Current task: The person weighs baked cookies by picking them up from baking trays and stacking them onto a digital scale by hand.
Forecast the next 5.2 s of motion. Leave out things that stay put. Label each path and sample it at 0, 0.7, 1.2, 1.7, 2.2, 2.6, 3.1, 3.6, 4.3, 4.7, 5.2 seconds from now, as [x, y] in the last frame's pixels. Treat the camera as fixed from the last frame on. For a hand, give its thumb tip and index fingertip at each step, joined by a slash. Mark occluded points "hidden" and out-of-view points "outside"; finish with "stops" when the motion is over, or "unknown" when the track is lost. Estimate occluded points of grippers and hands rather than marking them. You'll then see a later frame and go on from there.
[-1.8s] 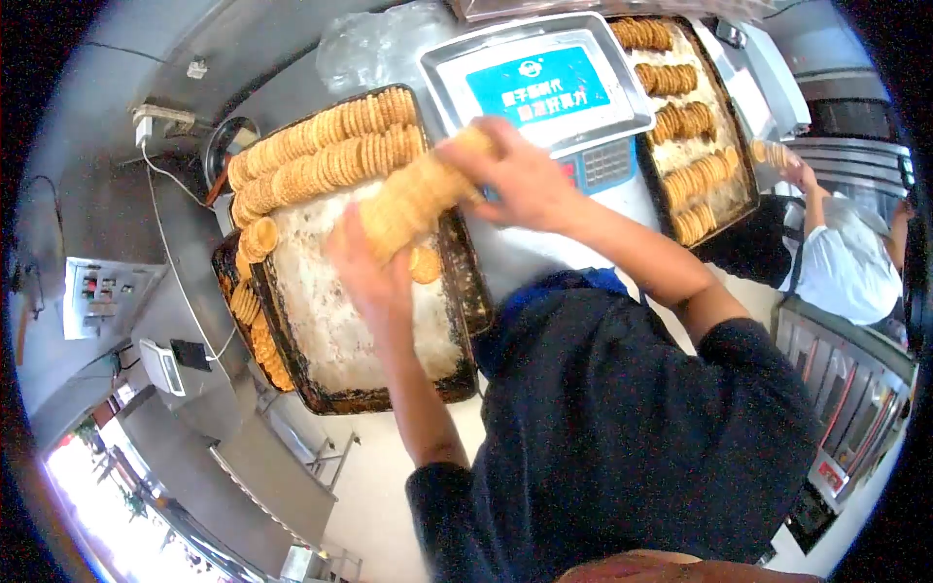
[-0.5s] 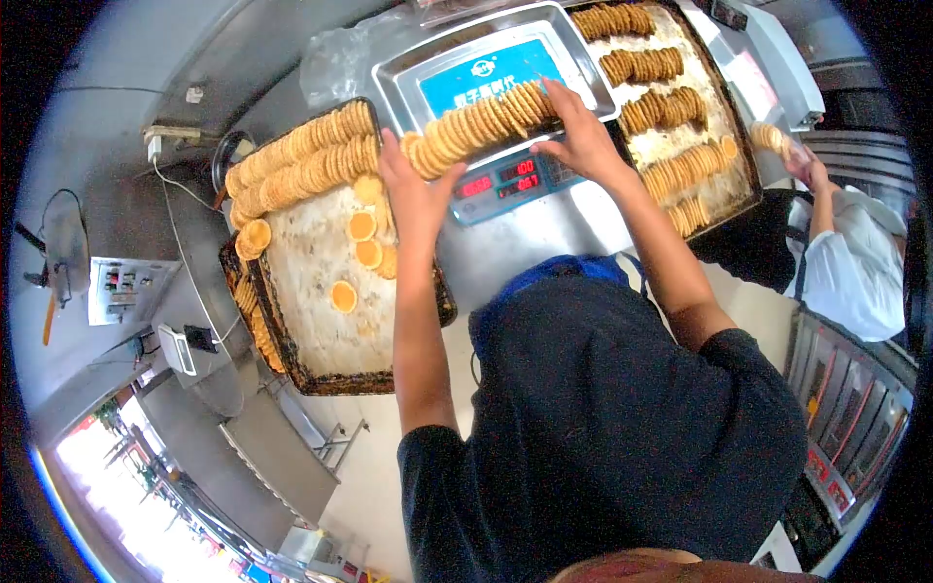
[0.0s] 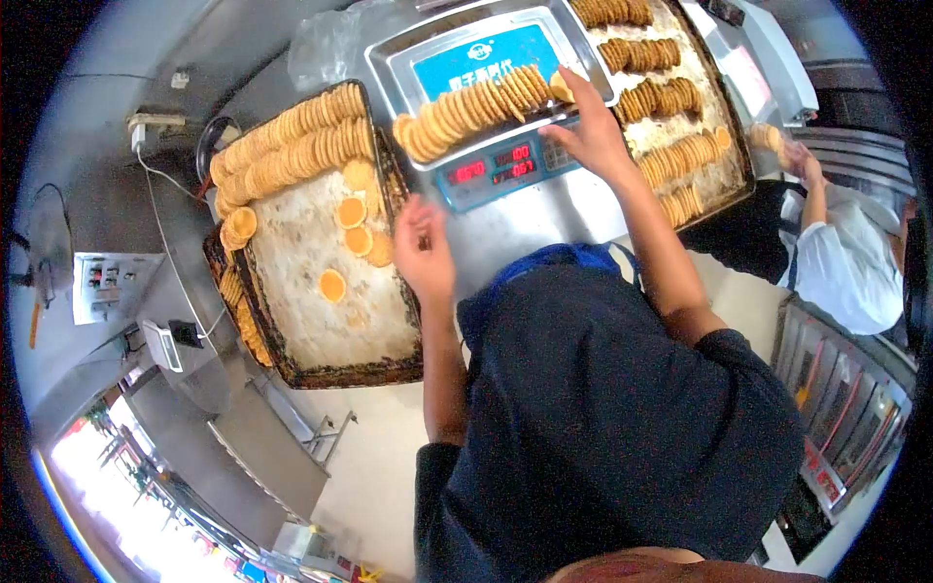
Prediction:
small handful of cookies: [241, 224] [241, 224] [237, 225] [253, 220] [534, 123] [570, 70] [569, 79] stops
left hand: [434, 214]/[406, 198] [328, 240]/[318, 239] [242, 223]/[223, 230] [262, 231]/[241, 236] [482, 212]/[475, 186] [471, 225]/[463, 211] [454, 227]/[449, 216] [468, 224]/[467, 216] [469, 225]/[467, 225] [515, 243]/[499, 251] [545, 200]/[528, 205]
right hand: [543, 127]/[560, 68] [526, 138]/[521, 126] [515, 151]/[509, 142] [489, 163]/[481, 154] [534, 136]/[546, 107] [565, 71]/[584, 54] [600, 75]/[606, 67] [607, 85]/[611, 78] [574, 115]/[588, 127] [573, 175]/[584, 184] [704, 141]/[704, 136]

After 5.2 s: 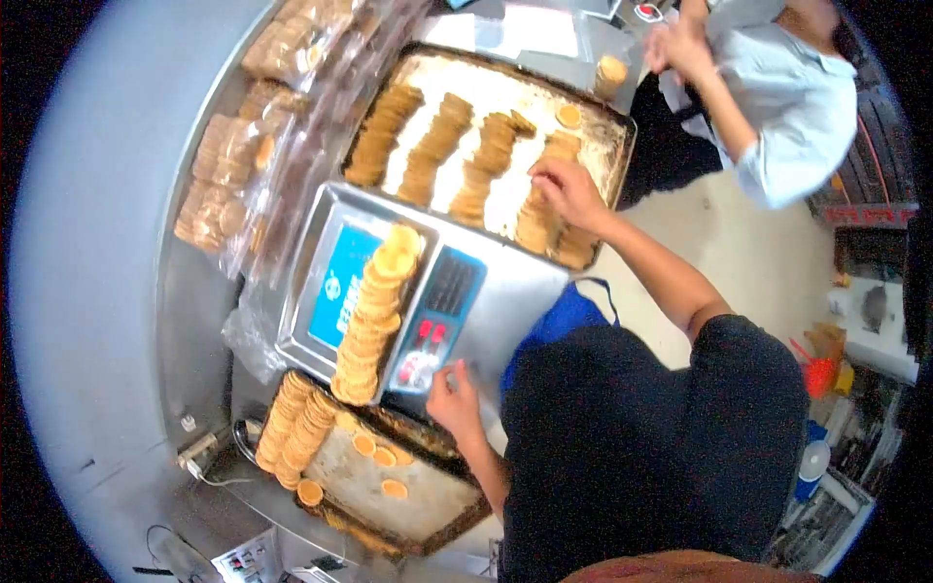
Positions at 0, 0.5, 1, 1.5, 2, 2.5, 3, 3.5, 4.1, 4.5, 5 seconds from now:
clear plastic bag: hidden [548, 31] [510, 9] [489, 335] [466, 462] [461, 498] [474, 467] [451, 438] [489, 423] [489, 414] [492, 403]
left hand: [461, 361]/[455, 371] [467, 337]/[466, 348] [460, 331]/[460, 336] [483, 377]/[409, 374] [481, 472]/[478, 473] [482, 484]/[485, 473] [489, 445]/[493, 440] [482, 454]/[451, 460] [466, 440]/[459, 432] [465, 429]/[454, 422] [480, 423]/[464, 417]
right hand: [535, 181]/[532, 174] [501, 33]/[526, 33] [516, 1]/outside [491, 290]/[484, 289] [457, 459]/[456, 444] [507, 499]/[474, 499] [497, 451]/[486, 453] [499, 441]/[494, 431] [419, 332]/[418, 313] [403, 269]/[350, 262] [395, 257]/[347, 286]

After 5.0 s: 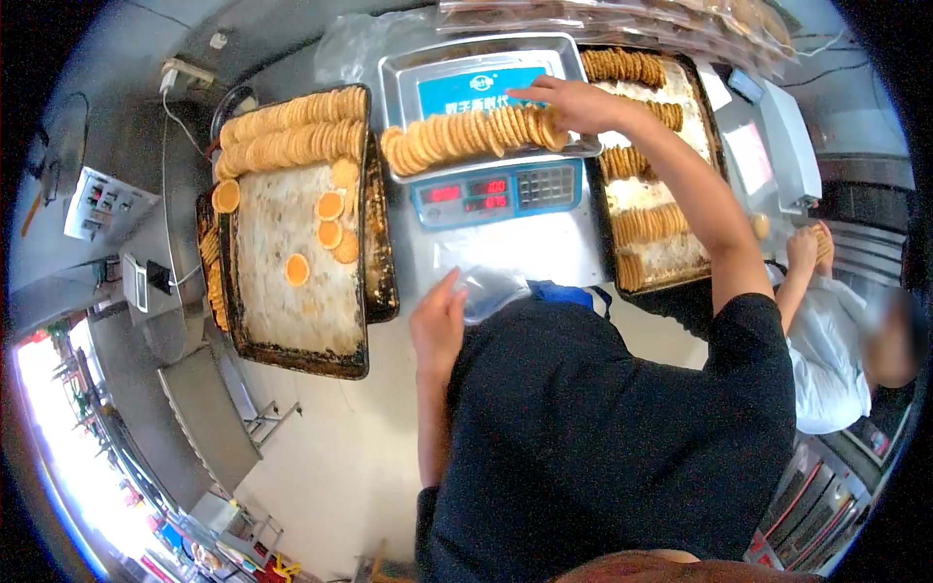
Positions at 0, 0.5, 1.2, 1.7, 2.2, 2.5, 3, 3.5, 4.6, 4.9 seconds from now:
clear plastic bag: [488, 289] [490, 287] [485, 284] [488, 281] [484, 279] [490, 278] [485, 282] [483, 279] [482, 262] [482, 258]
short stack of cookies: [536, 127] [530, 133] [543, 102] [538, 91] [537, 94] [534, 89] [539, 95] [542, 97] [550, 130] [544, 128]
left hand: [460, 293]/[452, 274] [463, 288]/[459, 269] [459, 284]/[452, 268] [458, 277]/[456, 263] [459, 275]/[459, 263] [464, 274]/[463, 263] [455, 278]/[454, 267] [457, 275]/[456, 263] [446, 253]/[441, 241] [446, 249]/[444, 237]
right hand: [569, 122]/[513, 92] [564, 135]/[510, 107] [562, 133]/[532, 87] [527, 109]/[545, 57] [537, 114]/[538, 64] [524, 108]/[512, 68] [533, 109]/[539, 63] [543, 114]/[555, 71] [546, 150]/[564, 104] [546, 138]/[541, 100]

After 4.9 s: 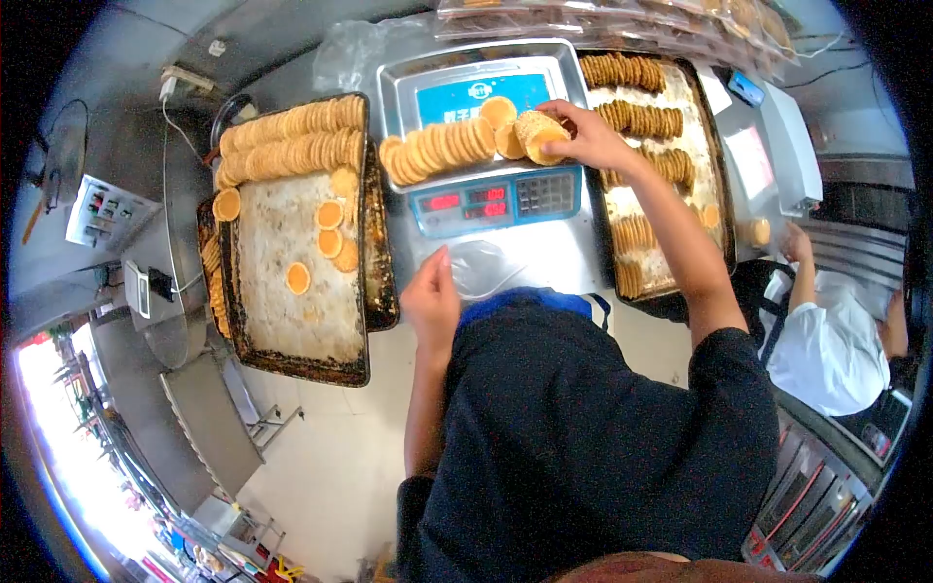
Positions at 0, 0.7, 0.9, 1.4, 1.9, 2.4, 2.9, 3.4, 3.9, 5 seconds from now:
clear plastic bag: [481, 268] [487, 269] [487, 268] [478, 269] [517, 273] [480, 266] [477, 282] [457, 269] [455, 261] [444, 273]
short stack of cookies: [542, 137] [538, 135] [533, 138] [532, 152] [512, 266] [468, 266] [448, 285] [428, 267] stops
short stack of cookies: hidden hidden hidden hidden hidden hidden hidden [471, 138] [471, 138] [495, 128]
left hand: [445, 260]/[442, 247] [450, 259]/[446, 247] [448, 259]/[445, 248] [439, 259]/[436, 249] [500, 260]/[490, 249] [496, 291]/[488, 278] [539, 310]/[532, 301] [520, 287]/[518, 267] [511, 283]/[511, 270] [496, 268]/[490, 263]
right hand: [545, 146]/[540, 108] [549, 152]/[540, 107] [541, 160]/[523, 108] [537, 183]/[540, 148] [523, 249]/[521, 239] [501, 249]/[489, 258] [454, 254]/[454, 253] [441, 258]/[441, 252] [465, 280]/[459, 270] [493, 145]/[495, 105]

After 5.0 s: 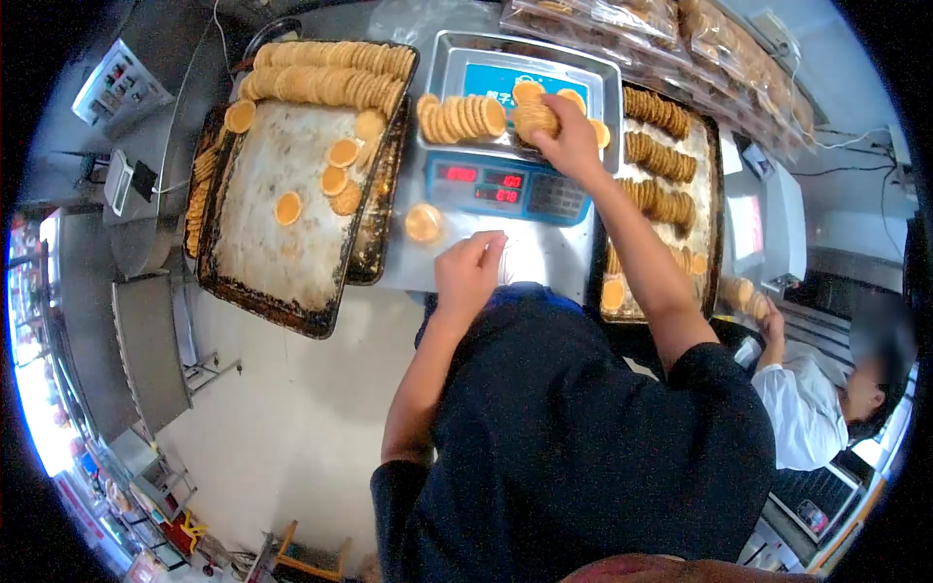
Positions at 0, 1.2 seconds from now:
clear plastic bag: [452, 233] [480, 242]
short stack of cookies: [534, 118] [565, 254]
left hand: [506, 241]/[500, 236] [582, 264]/[576, 214]
right hand: [530, 130]/[543, 96] [589, 252]/[567, 245]

